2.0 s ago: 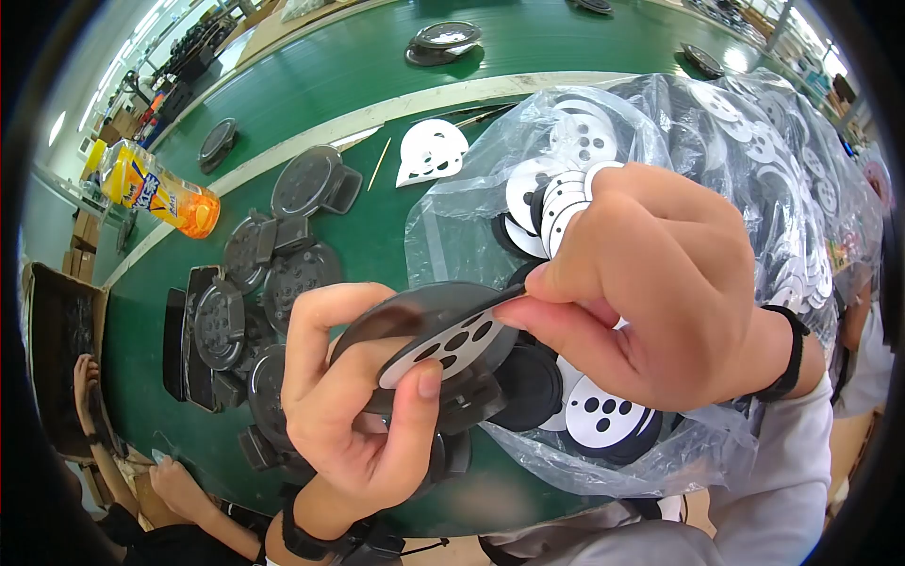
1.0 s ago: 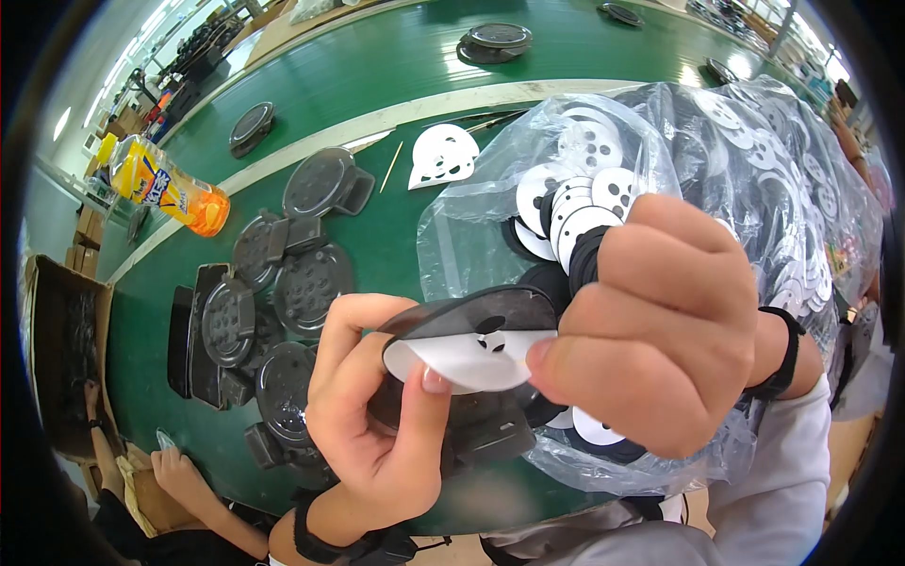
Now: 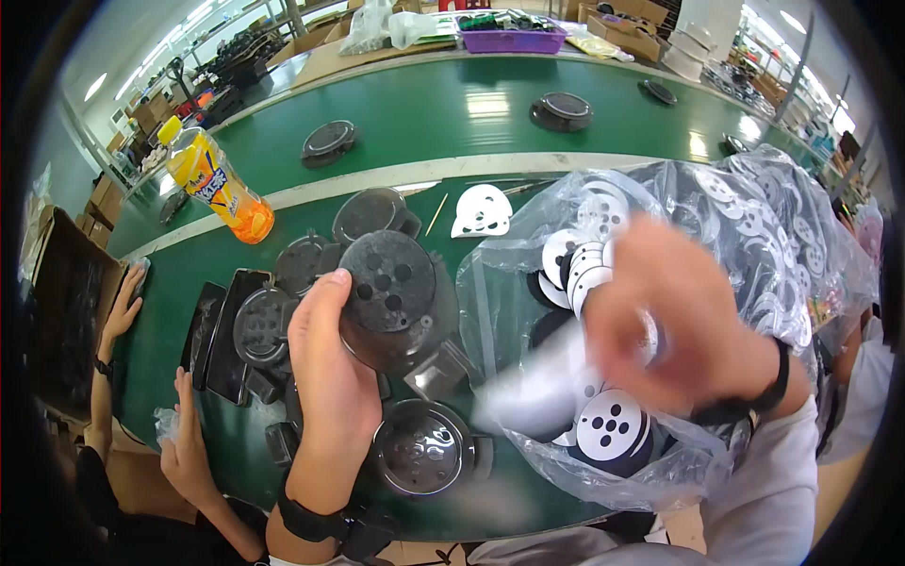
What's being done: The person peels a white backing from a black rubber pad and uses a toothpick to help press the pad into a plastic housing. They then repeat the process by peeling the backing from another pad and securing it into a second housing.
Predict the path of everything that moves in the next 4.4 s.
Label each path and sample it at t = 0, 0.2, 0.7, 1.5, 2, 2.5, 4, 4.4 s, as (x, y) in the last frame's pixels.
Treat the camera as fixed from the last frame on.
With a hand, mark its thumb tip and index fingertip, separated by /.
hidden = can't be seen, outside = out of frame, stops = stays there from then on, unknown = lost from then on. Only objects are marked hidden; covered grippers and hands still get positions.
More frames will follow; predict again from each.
smoky translucent plastic housing: (403, 323) (428, 334) (437, 347) (482, 328) (487, 379) (473, 301) (478, 304) (448, 300)
round black rubber pad: (387, 282) (421, 301) (446, 312) (604, 240) (571, 255) (550, 294) (556, 293) (559, 295)
white perforated backing paper: (534, 389) (521, 143) (456, 223) stops
wooden toothpick: hidden hidden hidden (621, 183) (610, 208) (614, 239) (624, 244) (597, 250)
left hand: (341, 272)/(368, 268) (373, 287)/(397, 288) (405, 289)/(417, 309) (457, 349)/(418, 261) (456, 394)/(487, 372) (464, 321)/(486, 297) (468, 354)/(454, 274) (395, 283)/(412, 236)
right hand: (588, 339)/(592, 323) (537, 135)/(544, 139) (500, 158)/(528, 173) (624, 198)/(590, 206) (589, 244)/(563, 194) (571, 282)/(552, 249) (588, 276)/(551, 265) (563, 284)/(520, 305)

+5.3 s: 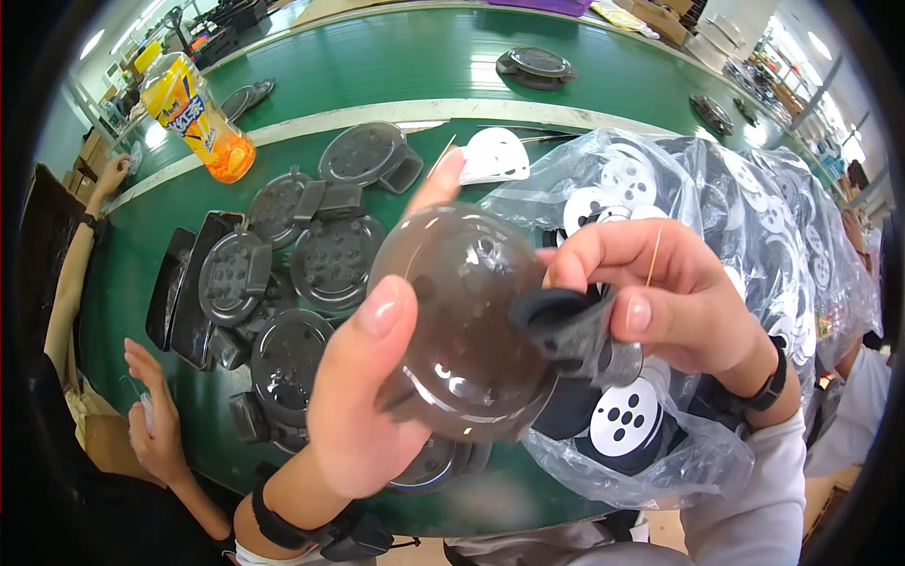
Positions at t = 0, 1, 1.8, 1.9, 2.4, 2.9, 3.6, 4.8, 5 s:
smoky translucent plastic housing: (464, 323) (477, 397) (481, 381) (482, 380) (489, 385) (491, 396) (490, 394) (514, 330) (521, 326)
round black rubber pad: (577, 333) (526, 379) (521, 374) (521, 377) (518, 378) (526, 382) (517, 385) (511, 337) (526, 335)
wooden toothpick: (655, 256) (685, 333) (693, 344) (695, 349) (675, 369) hidden hidden (665, 249) (668, 255)
left hand: (317, 250)/(470, 200) (430, 264)/(534, 304) (444, 263)/(538, 296) (402, 259)/(539, 295) (363, 263)/(531, 299) (455, 273)/(543, 280) (457, 307)/(554, 274) (451, 274)/(498, 244) (467, 292)/(507, 245)
right hand: (623, 314)/(561, 298) (562, 419)/(592, 349) (565, 426)/(578, 318) (556, 426)/(579, 302) (548, 457)/(538, 293) (550, 474)/(539, 283) (539, 443)/(527, 292) (592, 271)/(559, 246) (590, 295)/(569, 258)

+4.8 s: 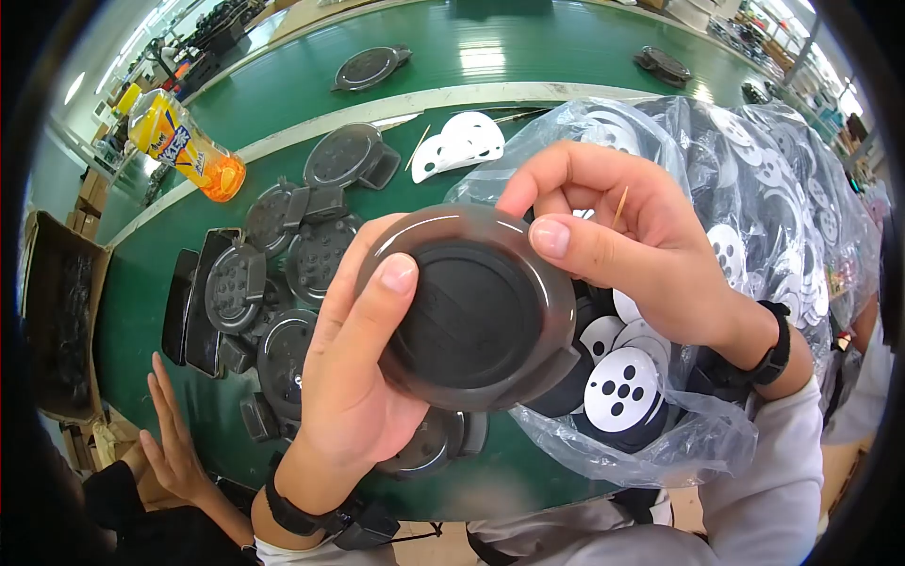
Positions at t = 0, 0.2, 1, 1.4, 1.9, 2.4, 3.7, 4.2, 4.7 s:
smoky translucent plastic housing: (467, 307) (468, 302) (502, 244) (483, 281) (464, 263) (475, 231) (471, 266) (487, 289) (463, 282)
round black rubber pad: (464, 314) (474, 311) (502, 237) (480, 263) (478, 272) (478, 240) (477, 276) (493, 302) (463, 292)
wooden toothpick: (619, 208) (623, 214) (619, 165) (601, 201) (607, 200) (623, 187) (596, 223) hidden hidden
left hand: (394, 258)/(450, 225) (405, 274)/(450, 225) (424, 259)/(446, 209) (377, 248)/(440, 213) (309, 271)/(414, 214) (460, 291)/(426, 188) (445, 306)/(391, 202) (469, 337)/(406, 241) (434, 308)/(387, 231)
right hand: (535, 240)/(507, 219) (537, 264)/(518, 230) (571, 183)/(562, 191) (524, 232)/(578, 217) (532, 321)/(534, 232) (543, 248)/(568, 213) (517, 272)/(540, 271) (537, 299)/(541, 296) (518, 278)/(533, 287)

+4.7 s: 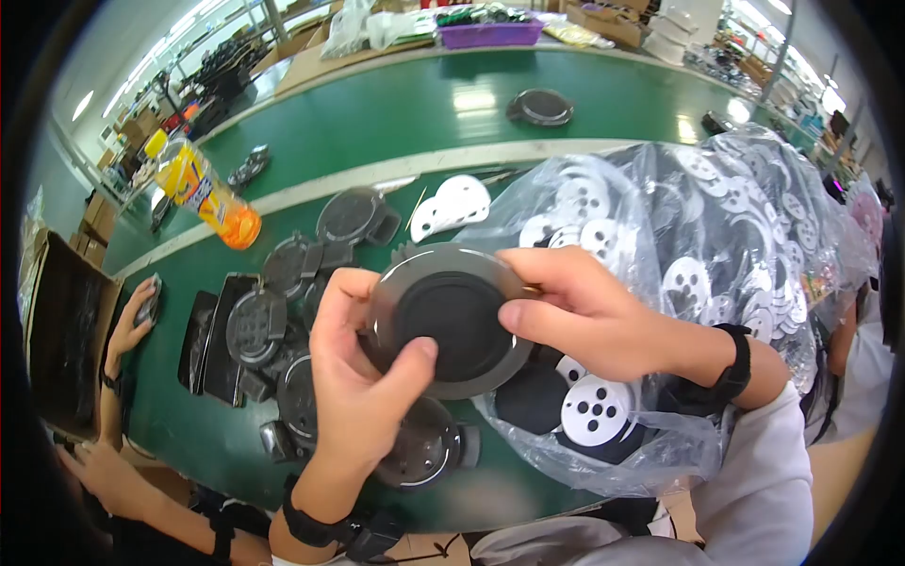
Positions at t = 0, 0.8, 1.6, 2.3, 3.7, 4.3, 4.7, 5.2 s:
smoky translucent plastic housing: (450, 320) (580, 94) stops
round black rubber pad: (450, 327) (425, 65) (425, 65) (425, 65) (425, 65) hidden hidden hidden
wooden toothpick: hidden hidden hidden (520, 317) (547, 311) (512, 340) (529, 338) (509, 345)
smoky translucent plastic housing: (416, 441) (416, 441) (460, 350) (439, 325) (444, 319) (461, 335) (457, 326) (463, 333)
round black rubber pad: (532, 398) (532, 398) (494, 314) (443, 332) (471, 345) (469, 344) (465, 367) (466, 380)
white perforated backing paper: hidden hidden (495, 316) (442, 348) (470, 361) (470, 356) (467, 378) (467, 393)
left hand: (431, 341)/(395, 284) (448, 414)/(425, 334) (439, 324)/(457, 331) (373, 325)/(394, 299) (423, 352)/(428, 341) (428, 342)/(433, 305) (463, 352)/(453, 333) (468, 371)/(463, 355)
right hand: (490, 316)/(505, 324) (499, 239)/(495, 247) (545, 342)/(525, 346) (545, 295)/(528, 285) (560, 303)/(538, 300) (537, 322)/(534, 314) (539, 341)/(534, 317) (540, 335)/(510, 328)

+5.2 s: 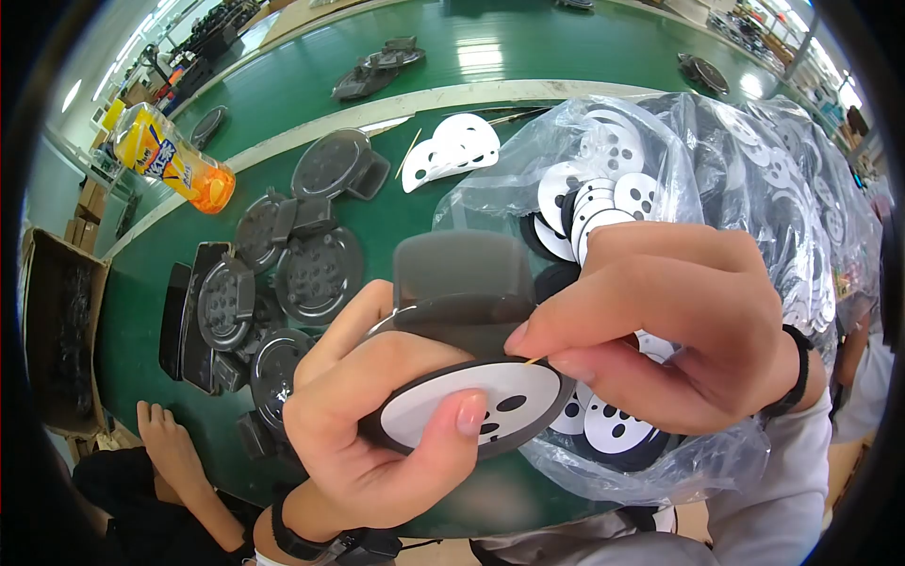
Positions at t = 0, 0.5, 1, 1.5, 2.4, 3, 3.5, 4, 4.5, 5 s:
wooden toothpick: (537, 359) (536, 361) (548, 364) (543, 359) (536, 305) (532, 279) (596, 248) (576, 239) (603, 230) (632, 219)
smoky translucent plastic housing: (467, 333) (467, 331) (471, 329) (474, 328) (498, 318) (272, 246) (427, 279) (470, 303) (464, 319) (412, 275)
round black rubber pad: (471, 405) (475, 407) (481, 393) (475, 387) (488, 368) (270, 203) (453, 296) (497, 318) (526, 323) (583, 330)
white perforated backing paper: (471, 406) (476, 408) (483, 396) (478, 389) (519, 378) (398, 381) stops
left hand: (474, 391)/(467, 370) (497, 439)/(469, 372) (499, 410)/(472, 361) (479, 375)/(490, 353) (477, 361)/(480, 356) (194, 221)/(220, 198) (348, 282)/(409, 265) (391, 316)/(467, 299) (405, 314)/(432, 258) (345, 303)/(332, 212)
right hand: (581, 341)/(542, 337) (587, 343)/(553, 342) (577, 348)/(550, 338) (559, 353)/(578, 337) (574, 383)/(571, 372) (497, 321)/(513, 278) (534, 407)/(509, 278) (520, 444)/(461, 205) (580, 474)/(510, 231) (681, 360)/(550, 275)

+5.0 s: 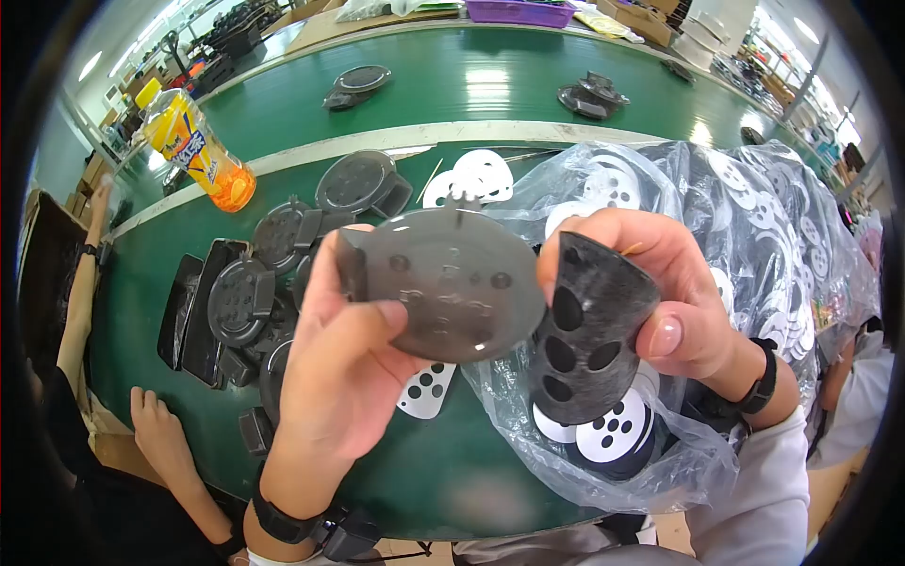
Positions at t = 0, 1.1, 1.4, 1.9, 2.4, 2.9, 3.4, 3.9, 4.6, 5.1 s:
wooden toothpick: (629, 249) hidden hidden hidden (679, 265) (670, 254) (645, 266) (648, 251) (658, 260) (631, 268)
smoky translucent plastic housing: (450, 284) (480, 276) (481, 276) (488, 280) (507, 282) (515, 284) (518, 283) (527, 282) (516, 282) (510, 293)
round black rubber pad: (591, 328) (565, 293) (558, 293) (557, 287) (561, 283) (569, 281) (568, 281) (575, 284) (543, 297) (535, 306)
left hand: (394, 302)/(380, 225) (483, 376)/(401, 271) (492, 382)/(401, 279) (509, 387)/(409, 285) (523, 377)/(427, 285) (537, 380)/(444, 290) (538, 404)/(448, 319) (534, 392)/(450, 320) (487, 351)/(450, 266) (476, 329)/(444, 273)
right hand: (662, 340)/(563, 291) (586, 278)/(579, 267) (575, 282)/(573, 265) (581, 301)/(579, 257) (610, 313)/(617, 278) (600, 339)/(625, 273) (575, 339)/(624, 259) (550, 379)/(625, 248) (591, 272)/(603, 261) (575, 271)/(580, 275)

